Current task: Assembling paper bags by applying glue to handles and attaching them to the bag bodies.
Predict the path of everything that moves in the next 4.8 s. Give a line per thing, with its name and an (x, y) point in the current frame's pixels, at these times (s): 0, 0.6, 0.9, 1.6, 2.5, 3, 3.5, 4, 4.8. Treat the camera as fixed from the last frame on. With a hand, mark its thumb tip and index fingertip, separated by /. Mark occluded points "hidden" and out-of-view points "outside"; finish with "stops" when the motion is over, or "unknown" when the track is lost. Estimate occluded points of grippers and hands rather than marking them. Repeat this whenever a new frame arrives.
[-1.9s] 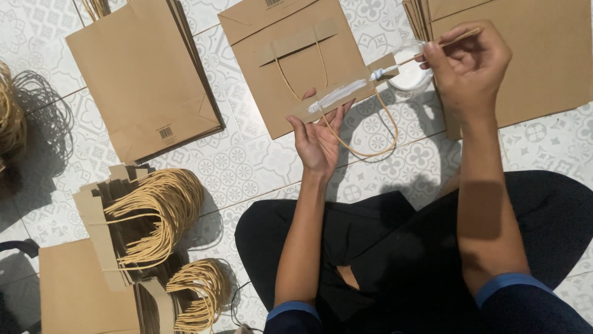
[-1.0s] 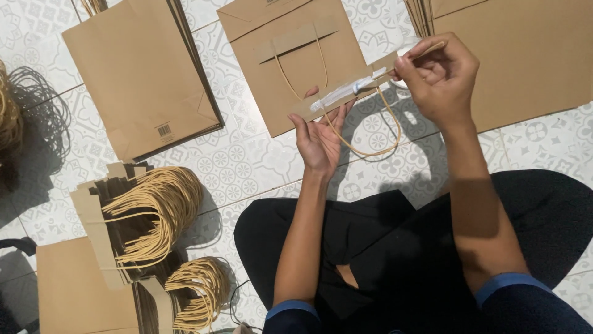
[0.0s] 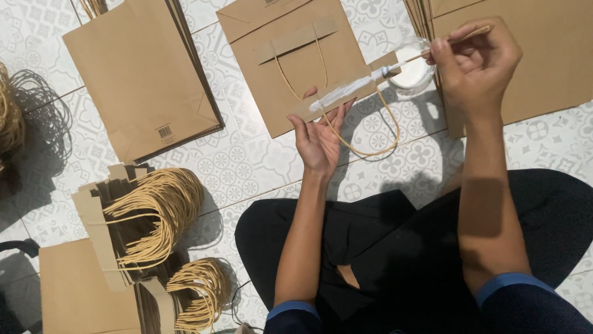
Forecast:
wooden glue applicator stick: (429, 51) (371, 84) (377, 82) (388, 75) (438, 73) stops
twisted paper handle with cardboard strip: (350, 96) (354, 97) (353, 98) (355, 96) (337, 91) (329, 88) (383, 49) (354, 72) (321, 127)
brown paper bag: (294, 57) (294, 57) (294, 57) (294, 57) (294, 57) (294, 57) (294, 57) (296, 60) (303, 44)
left hand: (288, 113)/(316, 88) (297, 114)/(325, 89) (299, 112)/(326, 89) (296, 112)/(324, 88) (278, 115)/(302, 87) (266, 117)/(289, 88) (274, 109)/(271, 102) (287, 133)/(276, 105) (289, 104)/(287, 96)
right hand: (440, 40)/(457, 37) (372, 82)/(382, 74) (377, 77)/(389, 69) (388, 70)/(401, 64) (457, 46)/(477, 24) (366, 89)/(357, 95) (360, 89)/(360, 89) (335, 107)/(340, 105) (322, 166)/(318, 160)

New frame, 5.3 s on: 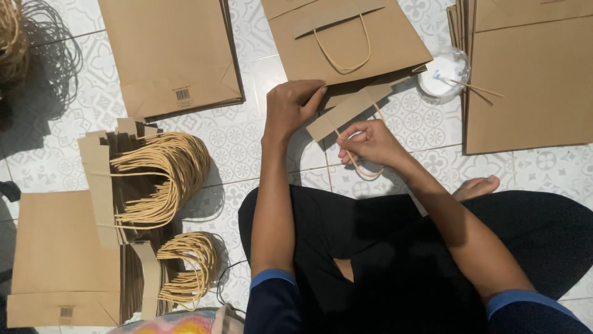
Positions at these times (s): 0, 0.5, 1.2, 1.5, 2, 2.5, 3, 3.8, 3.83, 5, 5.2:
twisted paper handle with cardboard strip: (351, 111) (372, 97) (361, 107) (352, 109) stops
brown paper bag: (345, 33) (347, 37) (342, 47) stops
left hand: (326, 91)/(326, 85) (330, 92)/(332, 88) (325, 106)/(326, 102) (317, 106)/(318, 102) (321, 105)/(322, 101) (321, 107)/(321, 103) (322, 106)/(323, 101) (320, 96)/(319, 96) (319, 95)/(318, 96) (319, 93)/(317, 90) (319, 94)/(318, 90)
right hand: (343, 144)/(341, 140) (360, 123)/(360, 120) (345, 128)/(346, 126) (337, 133)/(336, 131) (338, 131)/(336, 129) (340, 128)/(346, 128) (377, 118)/(384, 116) (382, 113)/(383, 113) stops

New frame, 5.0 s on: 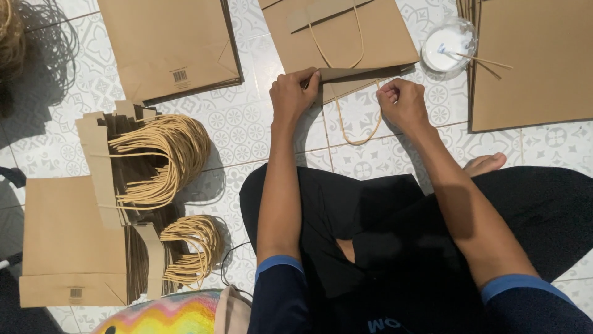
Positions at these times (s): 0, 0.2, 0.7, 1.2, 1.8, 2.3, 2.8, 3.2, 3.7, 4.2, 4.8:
twisted paper handle with cardboard strip: (356, 90) (355, 91) (355, 90) (355, 90) (356, 94) (356, 92) (355, 92) (355, 92) (355, 93) (366, 128) (366, 128)
left hand: (317, 75)/(316, 71) (318, 75)/(316, 72) (318, 77)/(317, 73) (319, 76)/(318, 73) (321, 96)/(321, 88) (317, 80)/(317, 78) (318, 79)/(317, 76) (318, 79)/(317, 76) (319, 83)/(318, 79) (321, 94)/(320, 89) (320, 97)/(319, 90)
right hand: (382, 96)/(383, 95) (382, 96)/(383, 96) (382, 96)/(383, 95) (381, 96)/(382, 95) (393, 92)/(394, 91) (383, 97)/(387, 94) (383, 96)/(384, 93) (384, 96)/(383, 93) (384, 96)/(385, 93) (399, 92)/(398, 89) (395, 88)/(395, 85)

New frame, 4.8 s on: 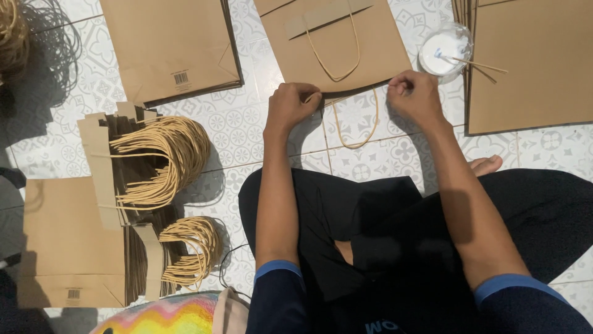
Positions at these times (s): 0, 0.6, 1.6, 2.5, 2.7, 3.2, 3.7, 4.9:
left hand: (318, 99)/(317, 93) (318, 105)/(317, 92) (309, 92)/(310, 78) (316, 102)/(316, 85) (317, 111)/(319, 95) (328, 116)/(320, 97) (317, 125)/(327, 100) (324, 119)/(321, 100)
right hand: (392, 91)/(393, 88) (358, 97)/(367, 67) (315, 124)/(317, 98) (314, 123)/(308, 99) (318, 124)/(311, 100) (333, 122)/(316, 99) (334, 122)/(327, 102) (328, 117)/(328, 94)

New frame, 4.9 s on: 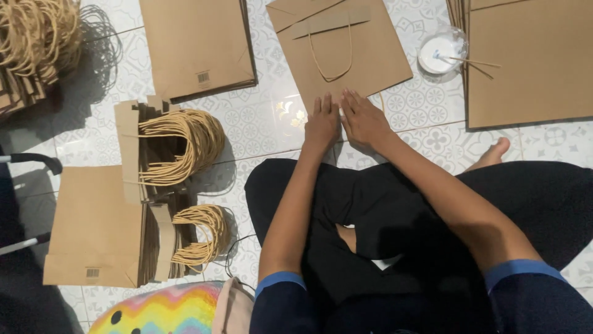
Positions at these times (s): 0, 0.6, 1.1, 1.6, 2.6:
left hand: (338, 122)/(336, 105) (330, 127)/(335, 103) (327, 126)/(332, 103) (330, 122)/(333, 104) (348, 132)/(359, 104)
right hand: (341, 116)/(342, 97) (338, 110)/(335, 96) (364, 102)/(365, 84) (342, 114)/(337, 100) (364, 119)/(361, 105)

